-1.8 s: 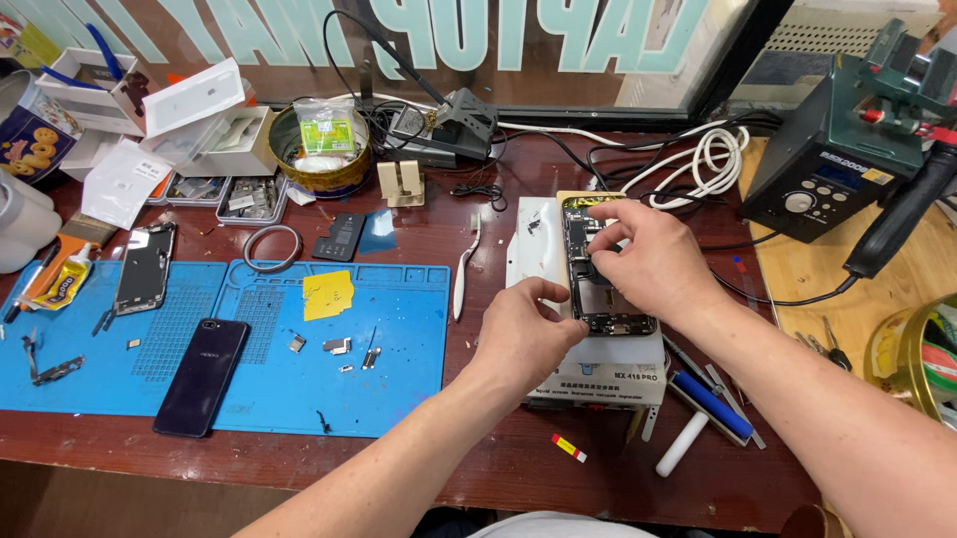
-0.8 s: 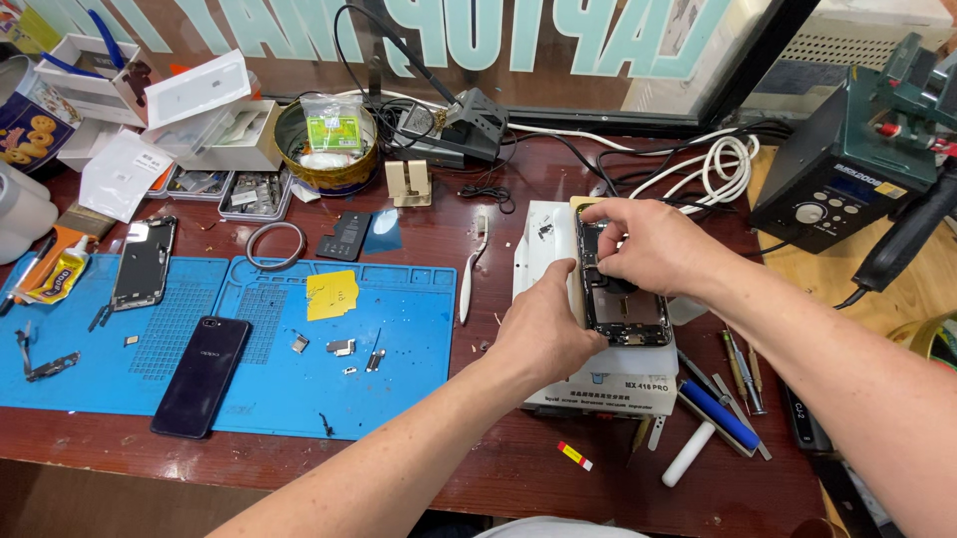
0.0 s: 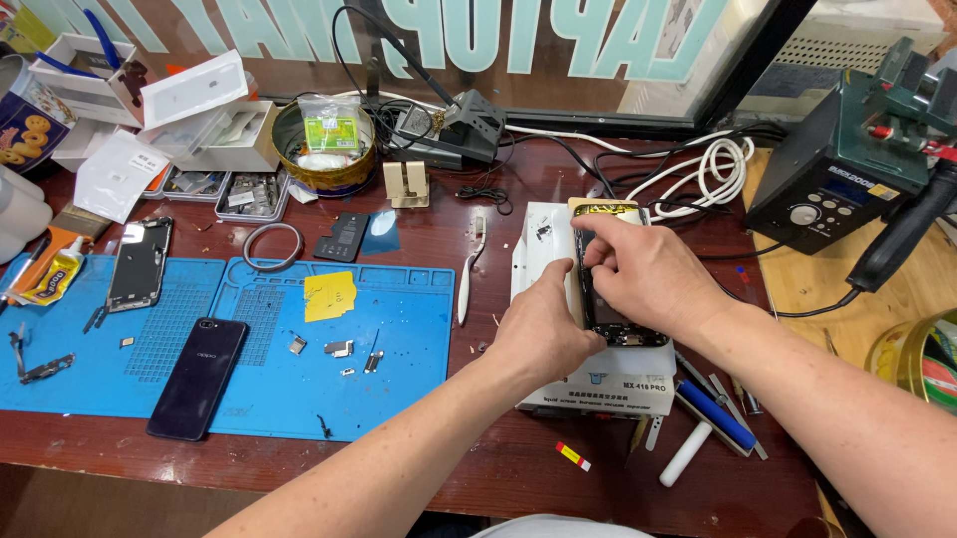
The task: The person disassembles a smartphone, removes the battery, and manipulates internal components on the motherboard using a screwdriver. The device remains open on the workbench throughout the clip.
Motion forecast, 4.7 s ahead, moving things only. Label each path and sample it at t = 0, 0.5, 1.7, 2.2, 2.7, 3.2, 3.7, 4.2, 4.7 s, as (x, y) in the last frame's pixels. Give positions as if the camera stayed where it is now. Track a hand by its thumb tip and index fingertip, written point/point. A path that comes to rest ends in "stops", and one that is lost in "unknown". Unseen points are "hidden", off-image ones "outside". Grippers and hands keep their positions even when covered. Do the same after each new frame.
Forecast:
left hand: (599, 349)/(562, 263) (601, 349)/(560, 257) (595, 293)/(576, 266) (605, 278)/(600, 275) (608, 288)/(598, 281) (594, 287)/(598, 274) (601, 291)/(592, 272) (589, 281)/(585, 277) (575, 294)/(568, 269)
right hand: (599, 264)/(577, 224) (596, 265)/(553, 235) (628, 343)/(629, 318) (629, 308)/(620, 279) (617, 254)/(602, 236) (622, 257)/(616, 250) (614, 246)/(612, 246) (613, 264)/(602, 238) (612, 273)/(606, 252)

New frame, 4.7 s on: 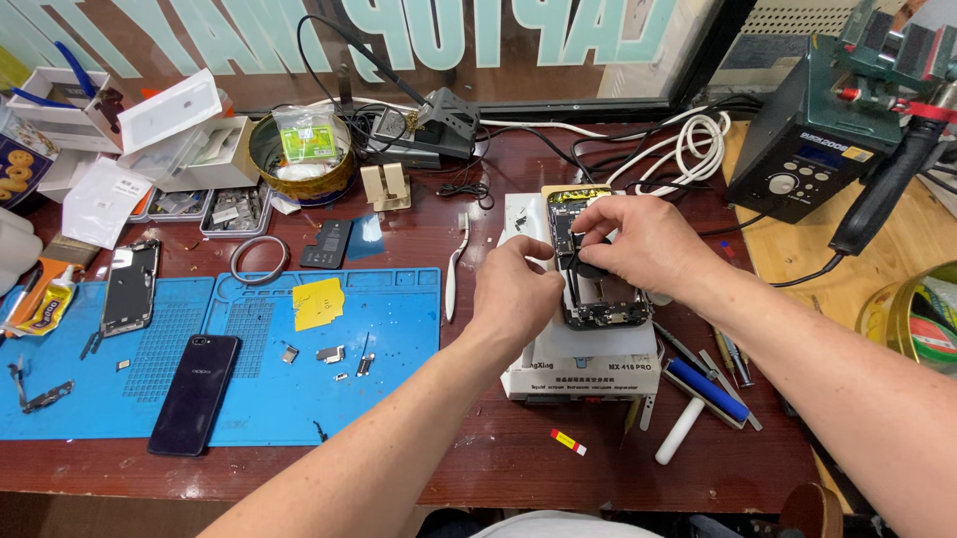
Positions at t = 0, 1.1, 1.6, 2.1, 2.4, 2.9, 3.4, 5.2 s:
black charging port flex cable assembly: (594, 312) (586, 313) (583, 315) (580, 315) (581, 314) (579, 317) stops
left hand: (551, 279)/(545, 256) (564, 287)/(535, 262) (536, 301)/(537, 276) (544, 306)/(540, 280) (547, 306)/(545, 279) (563, 291)/(538, 269) (565, 286)/(539, 268) unknown
right hand: (587, 256)/(581, 235) (583, 282)/(578, 260) (607, 326)/(590, 299) (608, 312)/(590, 293) (605, 308)/(587, 291) (600, 311)/(585, 300) (592, 290)/(570, 274) (586, 299)/(566, 280)

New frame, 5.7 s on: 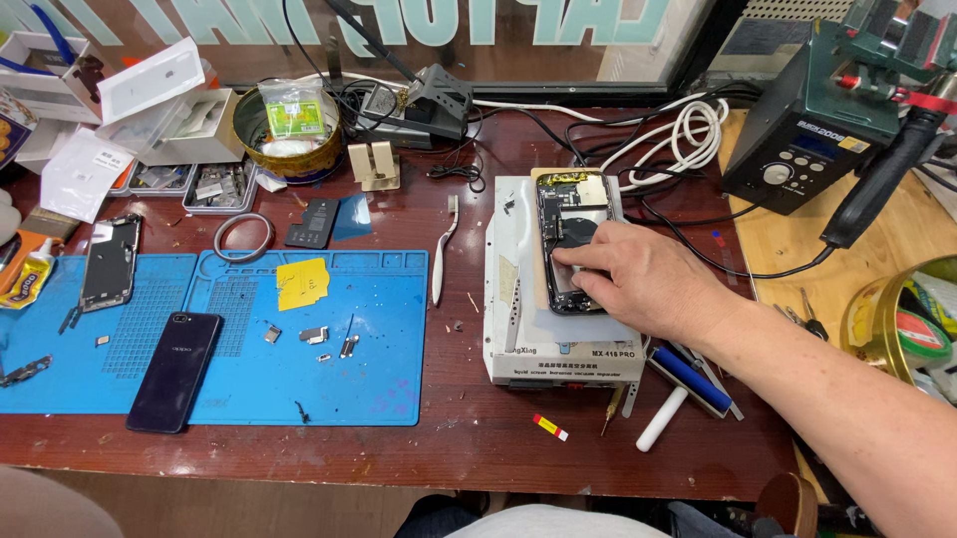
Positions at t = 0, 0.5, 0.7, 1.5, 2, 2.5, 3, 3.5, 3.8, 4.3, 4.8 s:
black charging port flex cable assembly: (570, 300) (572, 300) (574, 301) (593, 299) (596, 301) (596, 300) (586, 303) stops
right hand: (581, 281)/(561, 260) (584, 282)/(565, 260) (591, 271)/(576, 247) (620, 298)/(615, 291) (622, 295)/(616, 291) (629, 301)/(623, 288) (601, 303)/(603, 289) (596, 305)/(603, 292) (607, 327)/(600, 302) (605, 323)/(600, 303) (602, 320)/(589, 288)

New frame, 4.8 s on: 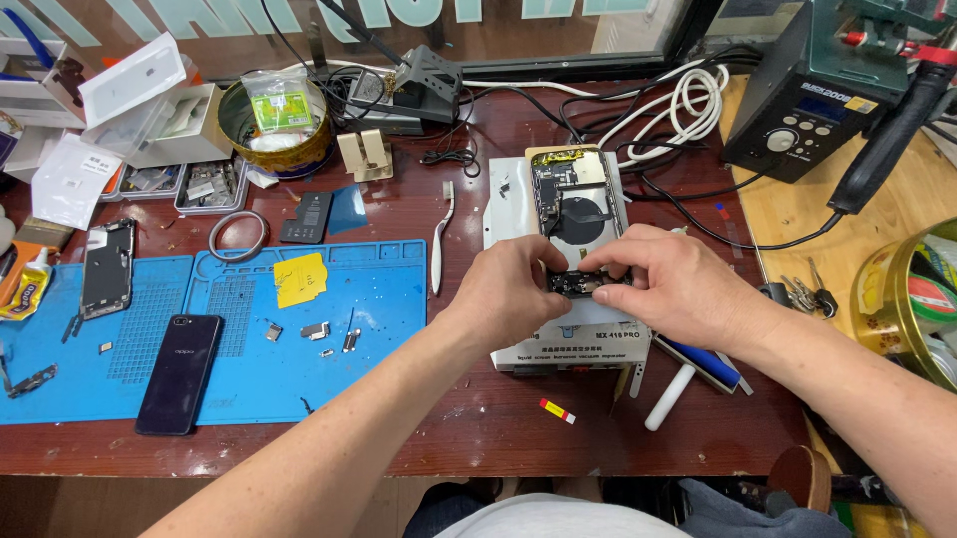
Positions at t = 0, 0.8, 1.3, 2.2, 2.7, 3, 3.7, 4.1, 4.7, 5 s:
black charging port flex cable assembly: (577, 282) (576, 284) (574, 284) (576, 284) (578, 284) (578, 284) (577, 285) (597, 283) stops
left hand: (562, 305)/(558, 271) (558, 277)/(562, 267) (543, 283)/(557, 267) (540, 288)/(559, 285) (558, 285)/(561, 273) (553, 286)/(563, 275) (574, 311)/(575, 259) (576, 308)/(586, 278) (582, 305)/(590, 286) (583, 306)/(591, 286)
right hand: (599, 299)/(585, 267) (600, 292)/(599, 281) (601, 292)/(598, 282) (601, 291)/(598, 282) (603, 291)/(600, 281) (599, 286)/(599, 277) (605, 305)/(599, 286) (614, 310)/(614, 274) (621, 302)/(623, 282) (624, 304)/(620, 282)

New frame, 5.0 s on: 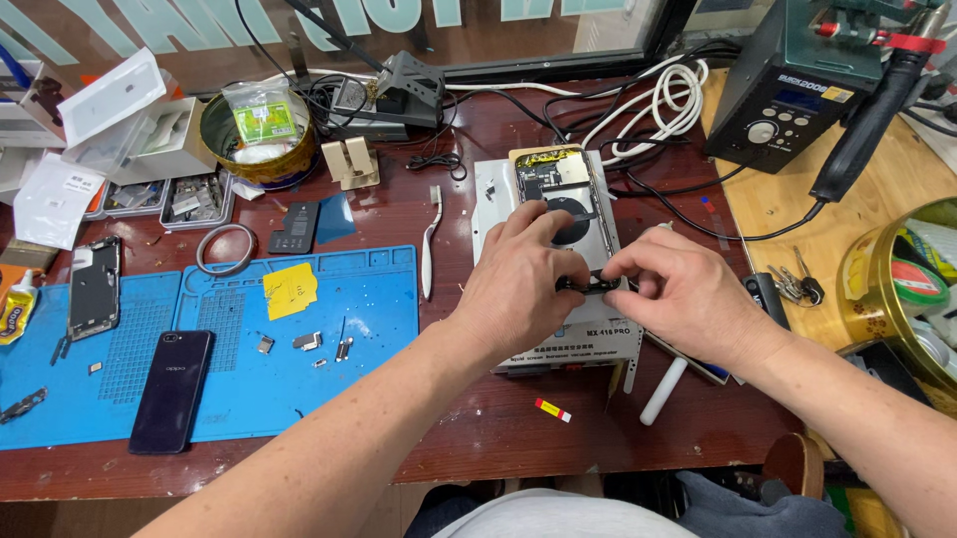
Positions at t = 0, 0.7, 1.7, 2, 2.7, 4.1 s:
black charging port flex cable assembly: (589, 282) (590, 281) (588, 282) (581, 279) (574, 282) (566, 282)
left hand: (574, 305)/(581, 285) (573, 301)/(582, 285) (564, 309)/(573, 288) (560, 285)/(571, 246) (549, 290)/(551, 278) (567, 309)/(568, 264)
right hand: (614, 302)/(610, 279) (616, 293)/(613, 278) (608, 287)/(616, 260) (595, 295)/(588, 273) (598, 281)/(583, 269) (593, 275)/(590, 266)

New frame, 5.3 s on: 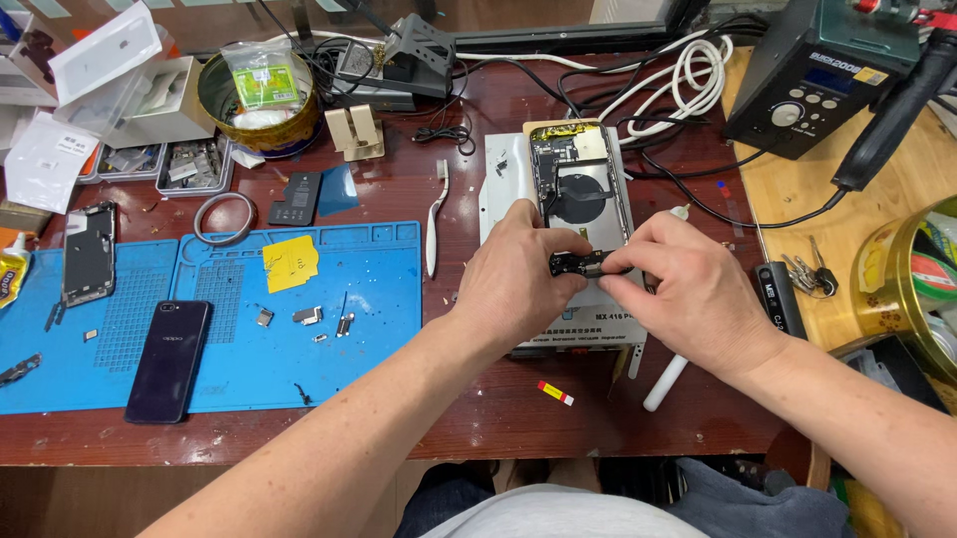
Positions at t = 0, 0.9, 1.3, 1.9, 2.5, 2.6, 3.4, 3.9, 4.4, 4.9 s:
black charging port flex cable assembly: (580, 265) (574, 266) (587, 267) (594, 210) (589, 224) (587, 229) (896, 153) (939, 182) outside (956, 208)
left hand: (580, 289)/(586, 248) (578, 290)/(586, 249) (579, 289)/(580, 253) (559, 268)/(539, 236) (541, 254)/(537, 245) (539, 249)/(535, 238) (544, 230)/(545, 211) (545, 234)/(546, 216) stops
right hand: (607, 286)/(612, 269) (601, 282)/(600, 265) (620, 263)/(613, 231) (622, 224)/(617, 224) (623, 226)/(618, 227) (625, 231)/(617, 231) (881, 147)/(901, 148) (937, 170)/outside outside (953, 198)/outside

